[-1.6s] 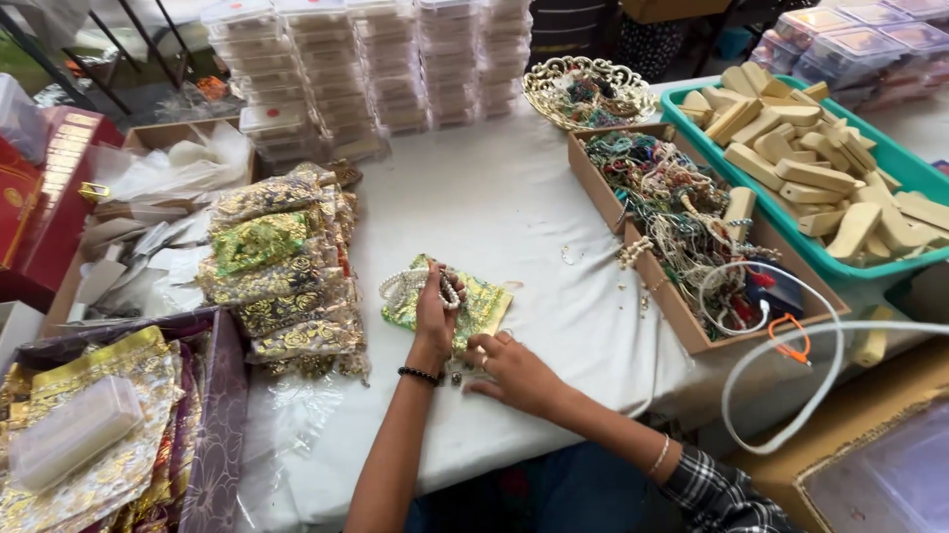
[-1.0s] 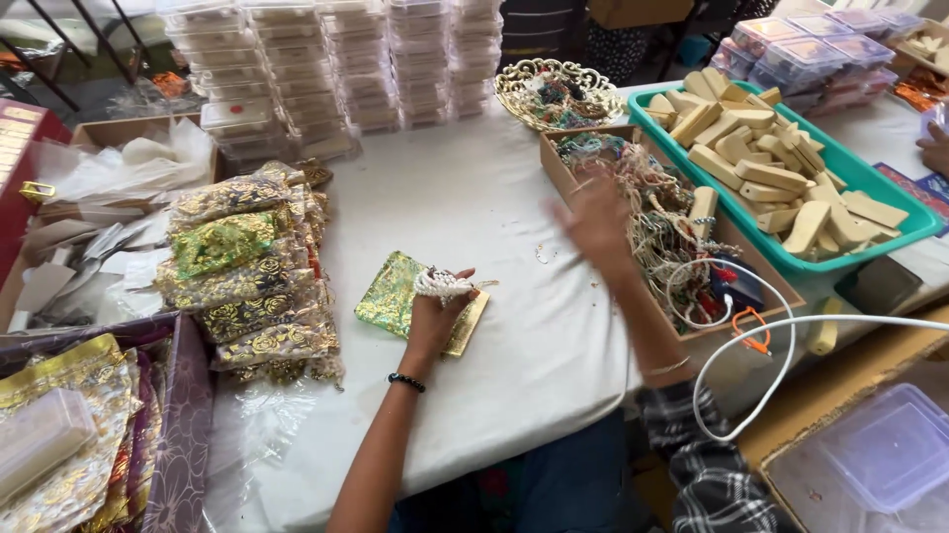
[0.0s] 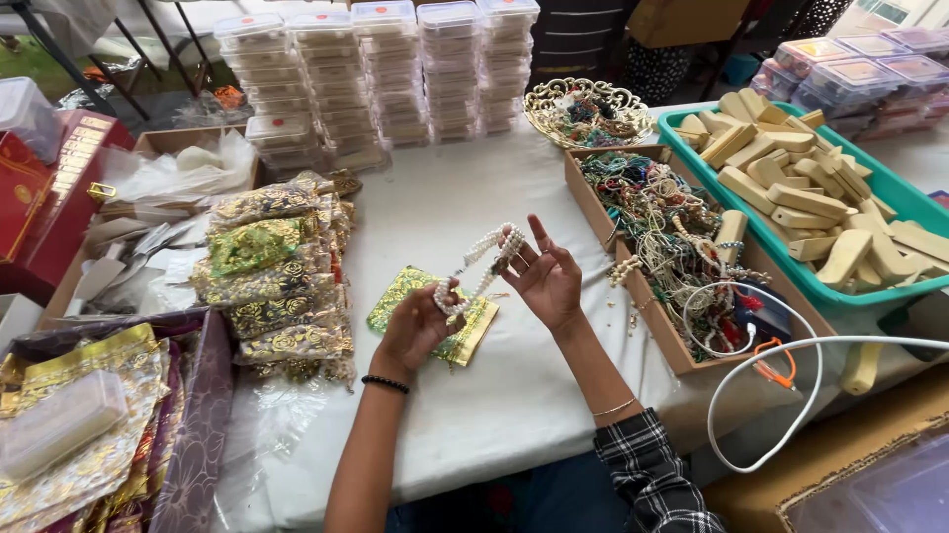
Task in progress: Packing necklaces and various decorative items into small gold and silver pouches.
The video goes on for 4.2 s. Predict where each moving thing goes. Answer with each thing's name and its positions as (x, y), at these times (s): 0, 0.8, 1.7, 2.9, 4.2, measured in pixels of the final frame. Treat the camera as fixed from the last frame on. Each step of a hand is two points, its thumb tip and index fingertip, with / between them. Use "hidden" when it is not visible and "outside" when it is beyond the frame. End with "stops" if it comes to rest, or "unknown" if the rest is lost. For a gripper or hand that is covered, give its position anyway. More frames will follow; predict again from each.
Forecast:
white pearl necklace: (479, 266) (449, 306) (440, 292) (491, 279) (478, 298)
green and gold pouch: (423, 308) (423, 308) (423, 308) (418, 304) (414, 277)
left hand: (434, 285)/(450, 281) (396, 279)/(431, 266) (447, 283)/(449, 266) (466, 306)/(465, 305) (467, 289)/(465, 281)
right hand: (548, 247)/(529, 217) (492, 308)/(463, 273) (458, 293)/(448, 273) (501, 273)/(492, 274) (469, 291)/(471, 298)

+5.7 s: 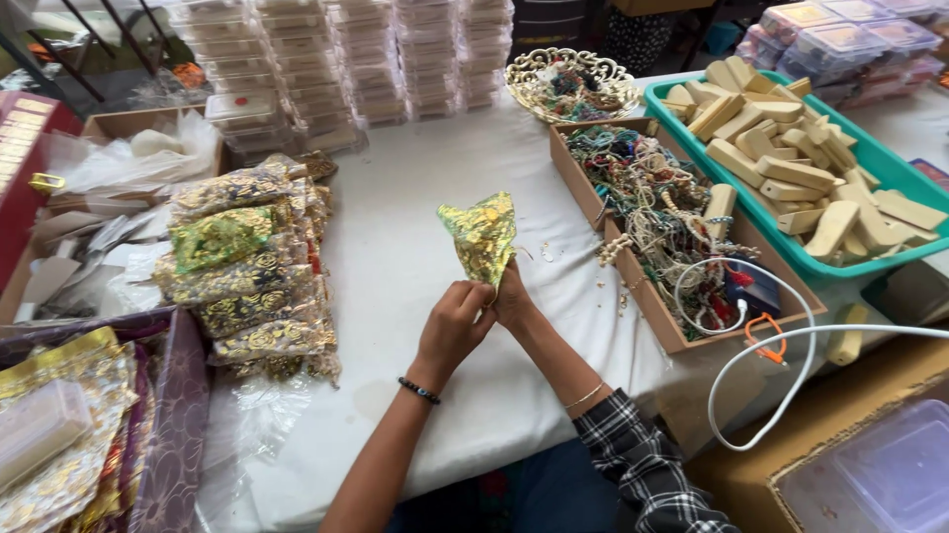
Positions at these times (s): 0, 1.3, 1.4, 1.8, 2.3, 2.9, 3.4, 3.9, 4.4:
green and gold pouch: (482, 237) (397, 195) (395, 194) (379, 216) (420, 255) (410, 236) (450, 244) (429, 252) (436, 264)
left hand: (489, 307)/(487, 297) (421, 262)/(409, 252) (422, 262)/(410, 252) (443, 262)/(428, 249) (360, 264)/(412, 240) (375, 265)/(391, 244) (418, 235)/(418, 226) (406, 283)/(410, 271) (419, 285)/(410, 265)
right hand: (484, 252)/(474, 245) (417, 205)/(417, 204) (412, 206)/(412, 205) (400, 230)/(403, 231) (422, 220)/(424, 225) (444, 205)/(455, 194) (481, 206)/(477, 191) (466, 274)/(472, 270) (462, 273)/(470, 242)

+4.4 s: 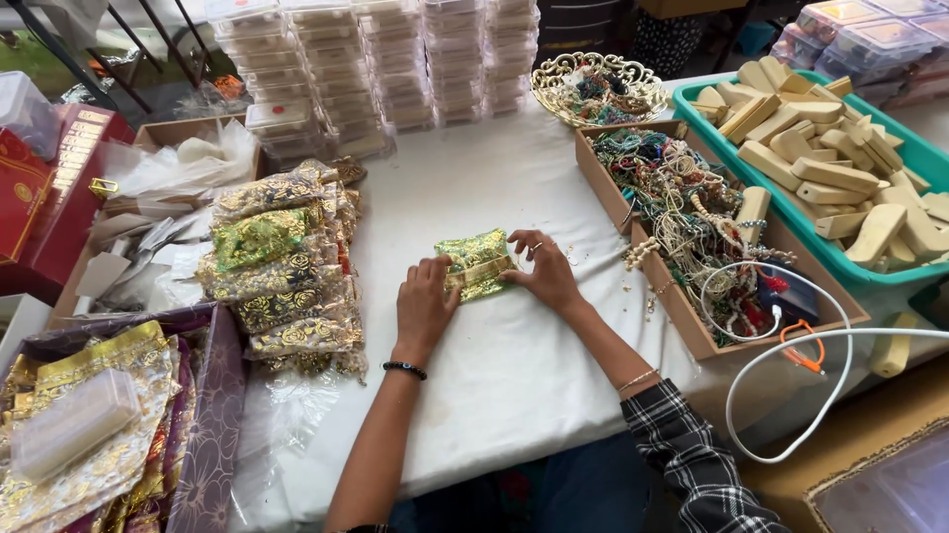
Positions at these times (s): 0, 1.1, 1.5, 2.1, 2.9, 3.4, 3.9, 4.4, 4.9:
green and gold pouch: (476, 265) (501, 286) (489, 289) (280, 172) (247, 199) stops
silver and gold pouch: (92, 416) (92, 416) (92, 416) (92, 416) (92, 416) (16, 391) (394, 258) (476, 257) (462, 263)
left hand: (459, 285)/(449, 265) (497, 306)/(491, 273) (488, 294)/(493, 290) (425, 257)/(463, 252) (436, 249)/(462, 244) (439, 246)/(462, 243) (507, 354)/(514, 358) (489, 320)/(482, 283) (444, 295)/(457, 289)
right hand: (501, 274)/(509, 243) (507, 267)/(504, 266) (502, 280)/(496, 273) (308, 158)/(314, 164) (121, 324)/(118, 315) (60, 314)/(72, 302) (384, 210)/(387, 197) (510, 285)/(506, 282) (684, 201)/(715, 193)

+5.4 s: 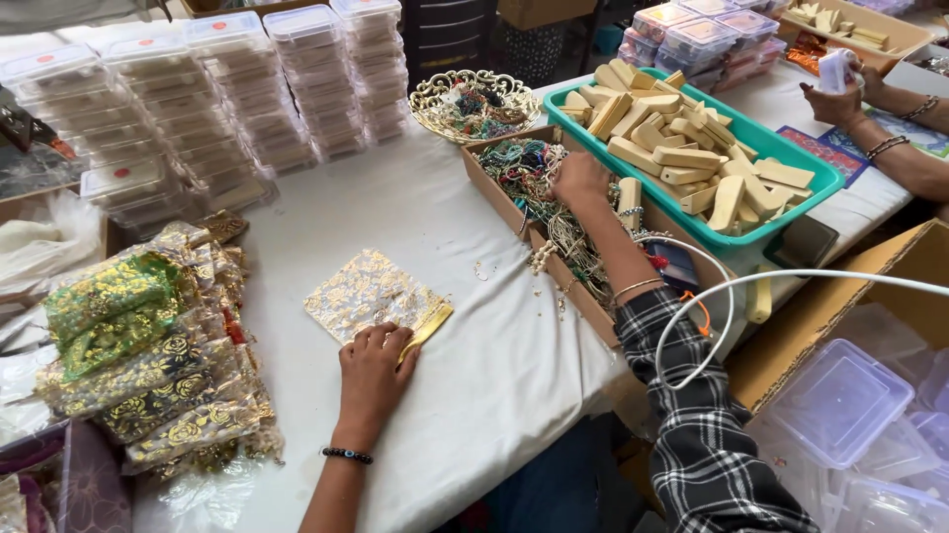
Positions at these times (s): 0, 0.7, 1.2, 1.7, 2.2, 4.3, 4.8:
silver and gold pouch: (377, 302) (378, 299) (376, 296) (374, 294) (372, 289) (397, 341) (390, 342)
right hand: (547, 193)/(561, 185) (575, 145)/(589, 139) (557, 130)/(560, 122) (572, 115)/(575, 109) (536, 169)/(535, 160) unknown

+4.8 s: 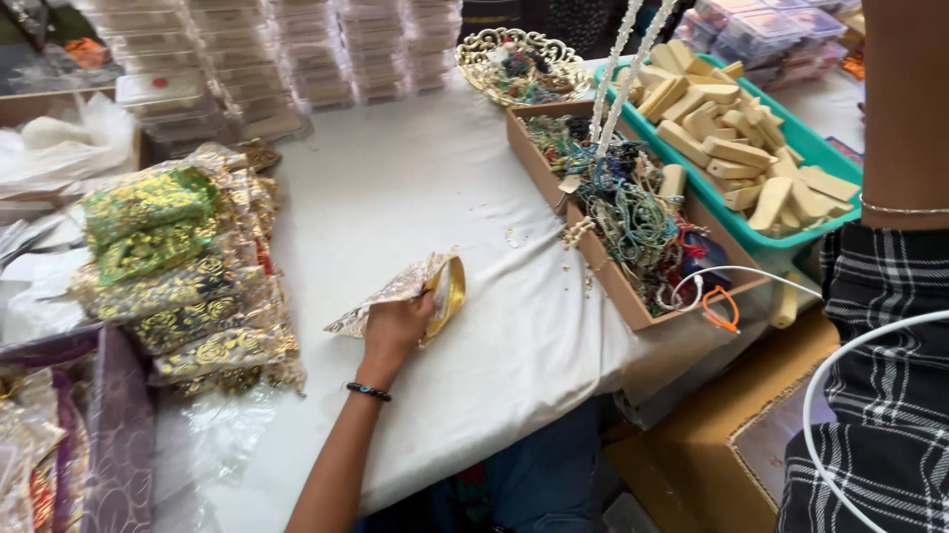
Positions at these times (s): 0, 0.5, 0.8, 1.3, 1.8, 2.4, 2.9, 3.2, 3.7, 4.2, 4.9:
silver and gold pouch: (403, 301) (375, 285) (408, 298) (408, 296) (381, 310) (398, 298) (401, 288) (399, 289) (392, 289) (439, 260) (409, 236)
clear bead necklace: hidden (440, 83) (367, 250) (348, 238) (353, 243) (389, 156) (458, 186) (430, 281) hidden hidden hidden
teal bead strand: hidden (510, 241) (510, 241) (519, 223) (543, 221) stops
left hand: (432, 294)/(425, 296) (418, 295)/(411, 289) (448, 338)/(441, 332) (452, 339)/(447, 329) (459, 336)/(458, 305) (435, 293)/(446, 271) (427, 275)/(444, 264) (413, 268)/(436, 268) (429, 282)/(426, 256) (402, 284)/(388, 264) (374, 276)/(384, 265)

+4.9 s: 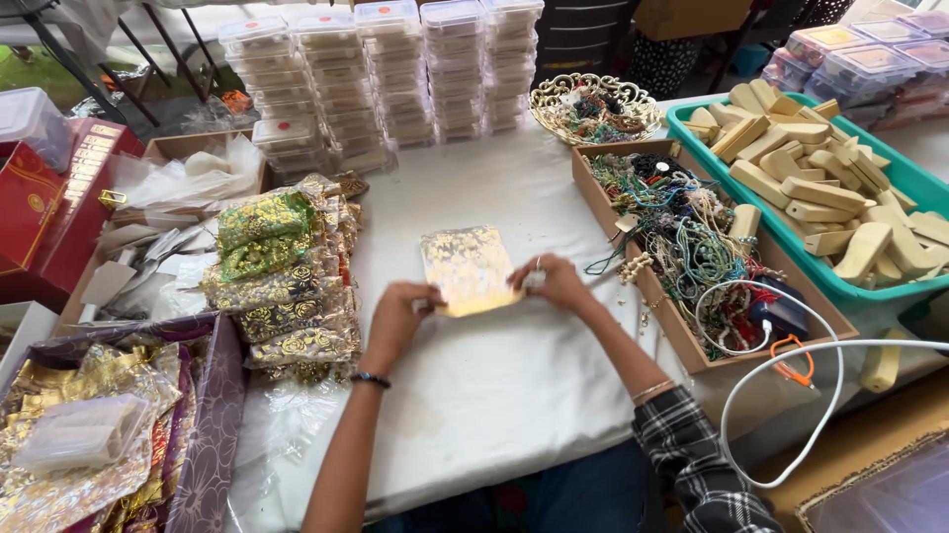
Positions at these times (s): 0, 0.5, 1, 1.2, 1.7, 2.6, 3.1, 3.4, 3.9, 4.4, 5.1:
silver and gold pouch: (469, 269) (469, 280) (469, 276) (482, 301) (497, 316) (270, 387) (285, 400) stops
silver and gold pouch: (92, 429) (92, 429) (92, 429) (92, 429) (92, 429) (92, 429) (92, 429) (83, 460) (242, 379) (415, 290) (429, 285)
clear plastic box with red sticker: (82, 431) (82, 431) (82, 431) (82, 431) (82, 431) (82, 431) (82, 431) (82, 431) (82, 431) (82, 431) (99, 460)
left hand: (435, 303)/(445, 294) (437, 312)/(432, 295) (440, 307)/(442, 302) (441, 300)/(439, 300) (474, 340)/(472, 315) outside (420, 315)/(410, 304) (468, 341)/(461, 343) (498, 365)/(495, 351) (456, 330)/(467, 302) (454, 336)/(442, 325)
right hand: (521, 287)/(517, 283) (512, 296)/(516, 279) (515, 293)/(508, 291) (521, 278)/(517, 284) (517, 296)/(520, 287) (309, 381)/(315, 365) (190, 366)/(179, 360) (96, 492)/(90, 479) (209, 285)/(214, 277) (418, 259)/(411, 242) (95, 428)/(117, 414)

